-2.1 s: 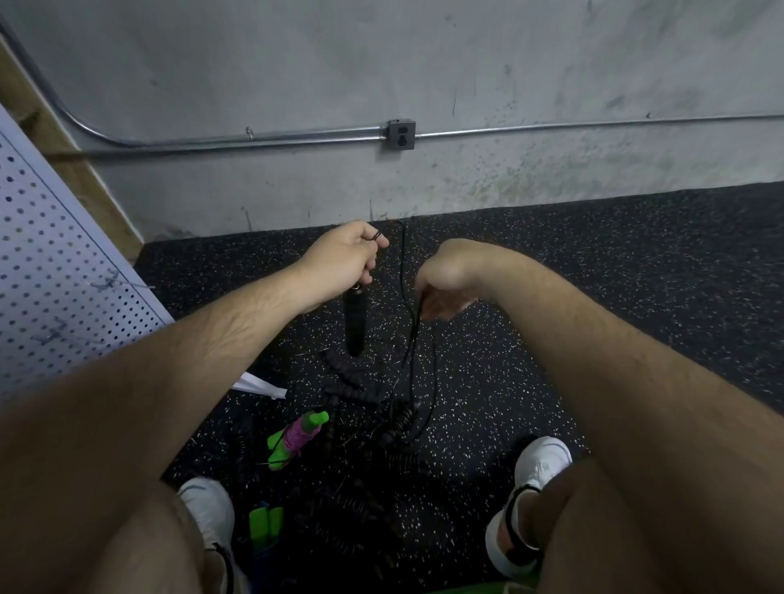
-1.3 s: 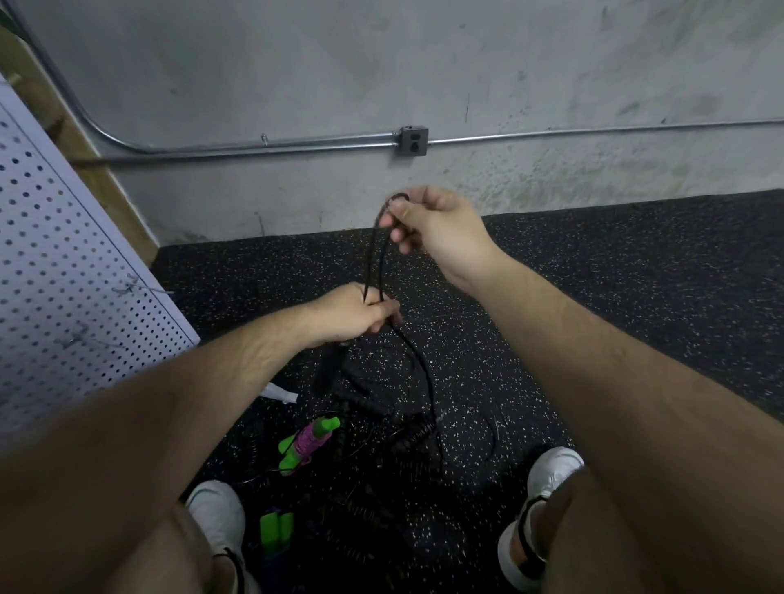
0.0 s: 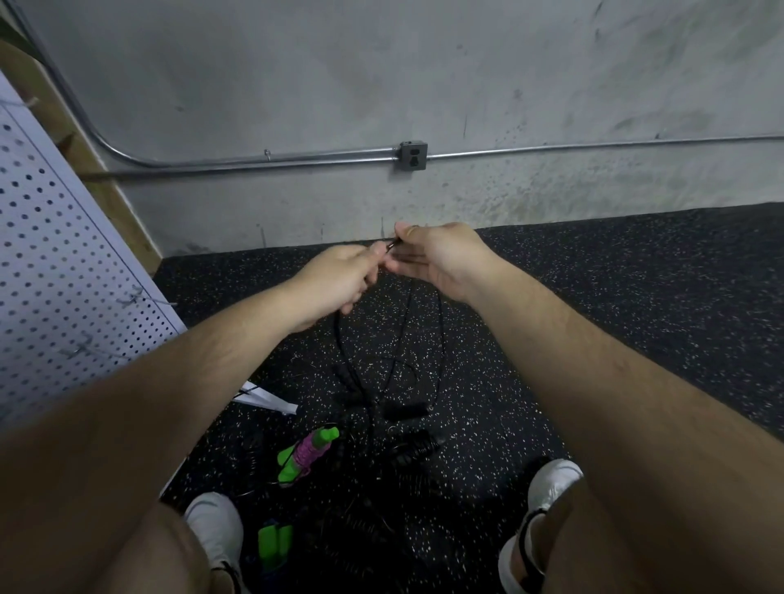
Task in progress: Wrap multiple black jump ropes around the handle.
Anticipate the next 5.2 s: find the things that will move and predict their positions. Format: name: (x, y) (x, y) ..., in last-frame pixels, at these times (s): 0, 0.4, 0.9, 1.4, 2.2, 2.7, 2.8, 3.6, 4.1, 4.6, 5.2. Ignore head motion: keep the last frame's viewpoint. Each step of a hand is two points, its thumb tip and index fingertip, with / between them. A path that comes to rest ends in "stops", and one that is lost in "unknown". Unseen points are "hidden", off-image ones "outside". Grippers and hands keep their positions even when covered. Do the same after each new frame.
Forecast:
black jump rope: (386, 306) (372, 287) (374, 292) (364, 269) (377, 305) (366, 291) (376, 290) (383, 270) (403, 285) (376, 265) (374, 254)
left hand: (383, 241)/(380, 278) (340, 181)/(342, 216) (389, 282)/(391, 277) (362, 174)/(378, 192) (381, 249)/(385, 258) (375, 240)/(379, 247) (375, 242)/(377, 245) (368, 212)/(377, 224) (353, 291)/(351, 220) (359, 286)/(353, 243) (376, 282)/(367, 213)
right hand: (395, 227)/(392, 243) (386, 286)/(377, 289) (394, 189)/(384, 205) (372, 303)/(383, 311) (377, 264)/(385, 264) (372, 263)/(383, 270) (381, 247)/(387, 255) (361, 290)/(368, 279) (381, 301)/(386, 289) (377, 304)/(394, 237) (368, 281)/(389, 226)

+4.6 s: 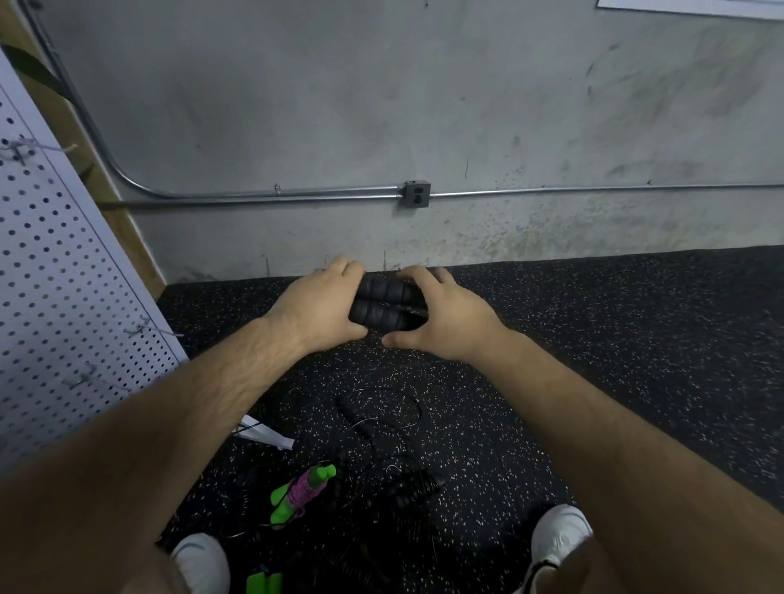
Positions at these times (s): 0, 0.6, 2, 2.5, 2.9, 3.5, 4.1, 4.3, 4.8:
black jump rope: (383, 304) (383, 294) (282, 232) (343, 274) (355, 288) (375, 300) (322, 277) (337, 289) (377, 313)
left hand: (366, 324)/(361, 281) (384, 322)/(377, 254) (278, 256)/(275, 210) (343, 302)/(336, 236) (354, 313)/(346, 268) (374, 331)/(367, 276) (320, 305)/(308, 257) (327, 319)/(322, 268) (369, 343)/(364, 282)
right hand: (384, 342)/(402, 277) (376, 320)/(398, 268) (351, 258)/(358, 275) (366, 274)/(389, 282) (391, 279)/(395, 276) (415, 268)/(401, 265) (358, 314)/(371, 336) (380, 268)/(384, 280) (405, 265)/(392, 264)

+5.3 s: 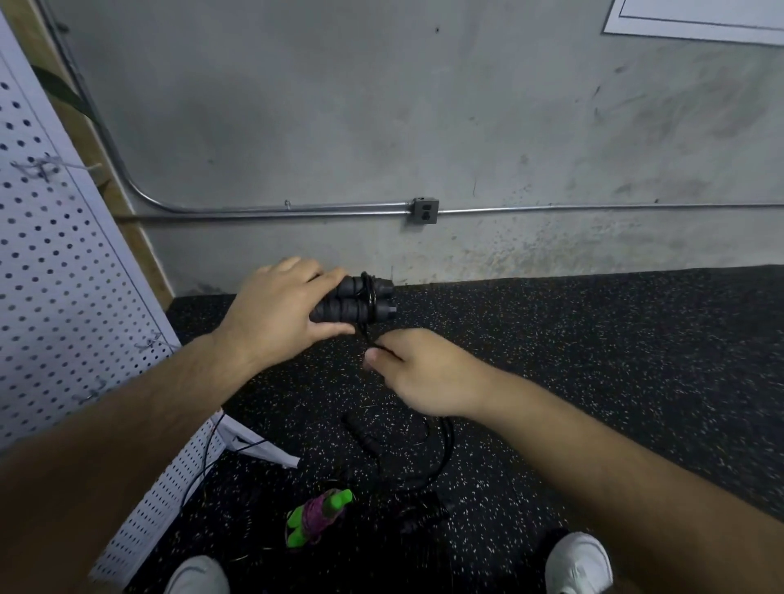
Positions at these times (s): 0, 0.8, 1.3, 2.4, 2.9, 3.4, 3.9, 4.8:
black jump rope: (353, 300) (414, 342) (352, 290) (378, 299) (369, 313) (420, 336) (352, 285) (432, 326)
left hand: (348, 332)/(334, 277) (406, 379)/(409, 310) (343, 321)/(338, 262) (365, 332)/(360, 266) (348, 342)/(360, 284) (400, 368)/(411, 297) (331, 314)/(335, 255) (402, 376)/(409, 296)
right hand: (366, 349)/(371, 374) (418, 293)/(417, 305) (360, 333)/(359, 358) (376, 342)/(377, 368) (398, 301)/(410, 315) (434, 317)/(423, 311) (362, 342)/(358, 365) (417, 331)/(420, 346)

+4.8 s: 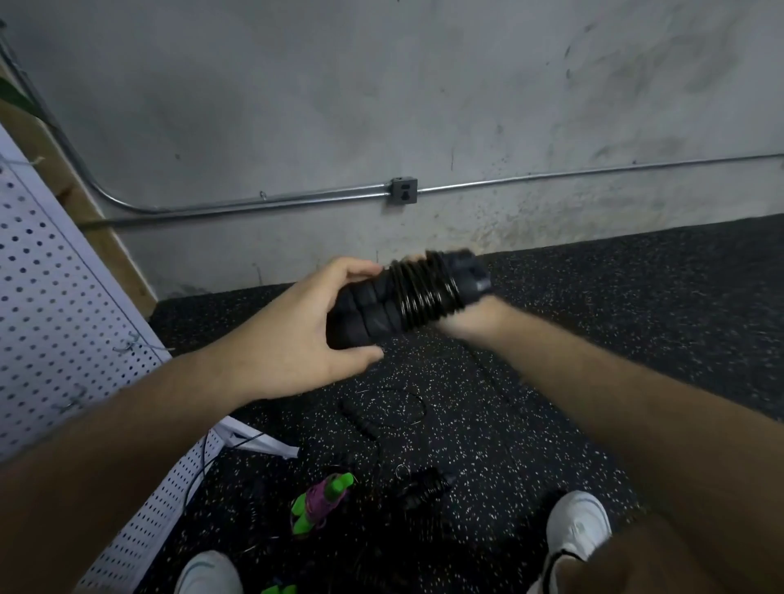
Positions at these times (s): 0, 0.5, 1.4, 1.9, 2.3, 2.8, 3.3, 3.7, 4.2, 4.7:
black jump rope: (408, 298) (333, 281) (342, 243) (311, 230) (302, 219) (290, 241) (291, 230) (310, 231) (304, 231) (315, 235)
left hand: (380, 350)/(380, 269) (302, 314)/(311, 265) (339, 293)/(315, 222) (311, 284)/(280, 216) (311, 254)/(285, 213) (285, 263)/(294, 234) (309, 276)/(281, 217) (325, 272)/(303, 216) (318, 268)/(295, 215) (323, 273)/(308, 222)
right hand: (395, 305)/(398, 320) (328, 325)/(342, 356) (325, 313)/(322, 333) (298, 286)/(288, 238) (294, 303)/(290, 218) (311, 241)/(319, 244) (356, 270)/(333, 223) (364, 265)/(360, 272) (376, 265)/(371, 279) (372, 270)/(372, 286)

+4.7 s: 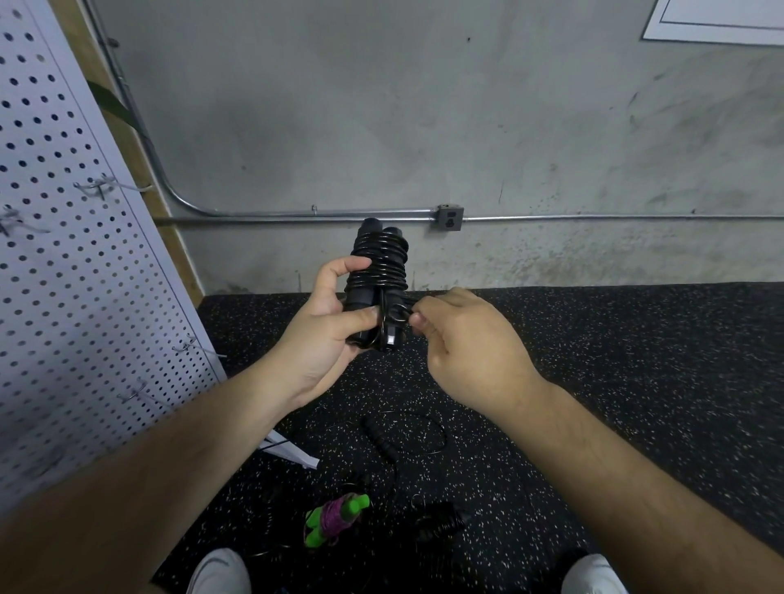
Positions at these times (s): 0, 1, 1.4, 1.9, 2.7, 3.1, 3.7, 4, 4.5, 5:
black jump rope: (377, 279) (385, 290) (390, 304) (381, 333) (413, 379) (374, 413) outside outside (381, 575) hidden
green and purple jump rope: (334, 518) (334, 518) (334, 518) (334, 518) (334, 518) (334, 518) (334, 518) (334, 518) (334, 518) (352, 502)
left hand: (381, 316)/(372, 266) (382, 342)/(387, 276) (368, 346)/(397, 289) (378, 351)/(377, 317) (381, 375)/(396, 348) (350, 397)/(365, 374) outside outside (368, 561)/(371, 557) (351, 526)/(341, 499)
right hand: (426, 318)/(424, 333) (415, 333)/(409, 327) (391, 334)/(395, 321) (399, 329)/(405, 326) (413, 326)/(416, 315) (364, 442)/(362, 381) outside/(328, 590) outside (389, 565)/(385, 554) (348, 517)/(366, 487)

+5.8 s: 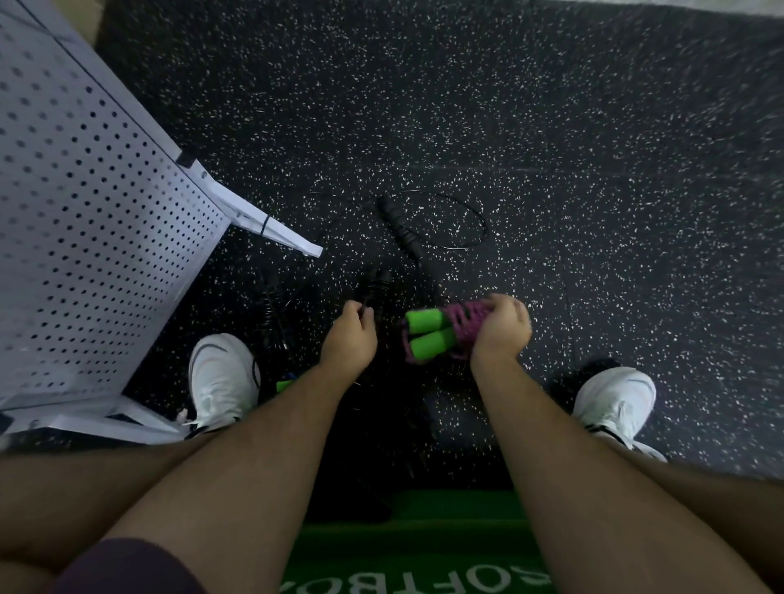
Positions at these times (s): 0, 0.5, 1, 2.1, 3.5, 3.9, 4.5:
green and purple jump rope: (456, 327) (476, 331) (501, 380) stops
black jump rope: (410, 251) (417, 279) (406, 267) outside (595, 53) (619, 84) (459, 42)
left hand: (367, 310)/(362, 310) (400, 321)/(408, 331) (361, 174)/(391, 204) unknown
right hand: (490, 305)/(487, 299) (461, 350)/(468, 306) (444, 226)/(435, 267) unknown

